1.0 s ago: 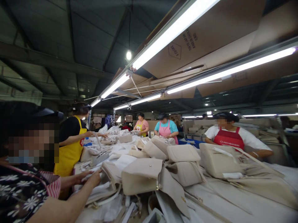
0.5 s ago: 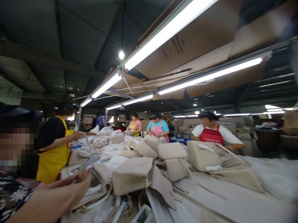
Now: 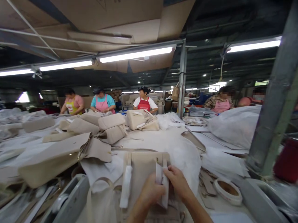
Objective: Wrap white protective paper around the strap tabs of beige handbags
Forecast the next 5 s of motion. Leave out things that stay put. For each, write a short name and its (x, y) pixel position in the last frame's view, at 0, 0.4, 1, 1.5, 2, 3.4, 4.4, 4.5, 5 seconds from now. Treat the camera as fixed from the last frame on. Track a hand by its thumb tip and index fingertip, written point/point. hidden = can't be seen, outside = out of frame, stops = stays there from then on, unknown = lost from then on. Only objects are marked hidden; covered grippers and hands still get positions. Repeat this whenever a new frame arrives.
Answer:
left hand: (169, 192)/(170, 183) (164, 191)/(168, 175) (159, 194)/(164, 179) (161, 173)/(158, 176) (164, 170)/(164, 177) (167, 173)/(167, 178) (165, 170)/(165, 180) stops
right hand: (163, 168)/(165, 174) (164, 168)/(166, 173) (165, 162)/(162, 174) (160, 171)/(162, 175) (163, 170)/(165, 177) outside (168, 176)/(171, 180) (165, 174)/(168, 178) (165, 174)/(170, 178)

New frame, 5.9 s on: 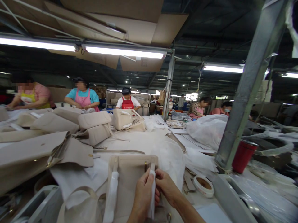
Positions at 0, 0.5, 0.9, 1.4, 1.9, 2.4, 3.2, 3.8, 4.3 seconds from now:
left hand: (153, 170)/(153, 170) (153, 176)/(142, 167) (154, 176)/(146, 172) (157, 176)/(149, 175) (155, 177)/(150, 174) (154, 181)/(154, 185) (155, 189)/(154, 192) (157, 192)/(157, 193) (158, 191)/(154, 195)
right hand: (149, 177)/(153, 179) (151, 178)/(147, 176) (157, 165)/(148, 171) (153, 178)/(150, 167) (153, 179)/(149, 168) (160, 193)/(156, 174) (153, 196)/(148, 184) (154, 200)/(152, 180) (157, 190)/(151, 191)

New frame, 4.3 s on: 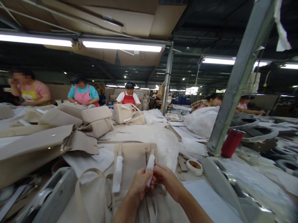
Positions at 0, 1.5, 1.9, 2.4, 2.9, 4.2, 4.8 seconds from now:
white protective paper: (150, 170) (151, 169) (150, 168) (153, 169) (154, 169) (152, 167) (155, 166)
piece of clear tape: hidden hidden outside (161, 183) (154, 181) hidden hidden
left hand: (155, 168)/(152, 173) (158, 177)/(154, 179) (159, 175)/(154, 180) (159, 175)/(154, 181) (160, 181)/(162, 181) (155, 170)/(144, 163) (155, 173)/(143, 164)
right hand: (154, 167)/(149, 169) (243, 190)/(251, 198) outside (166, 183)/(168, 190) (159, 181)/(160, 186) (155, 179)/(151, 175) (157, 161)/(149, 165)

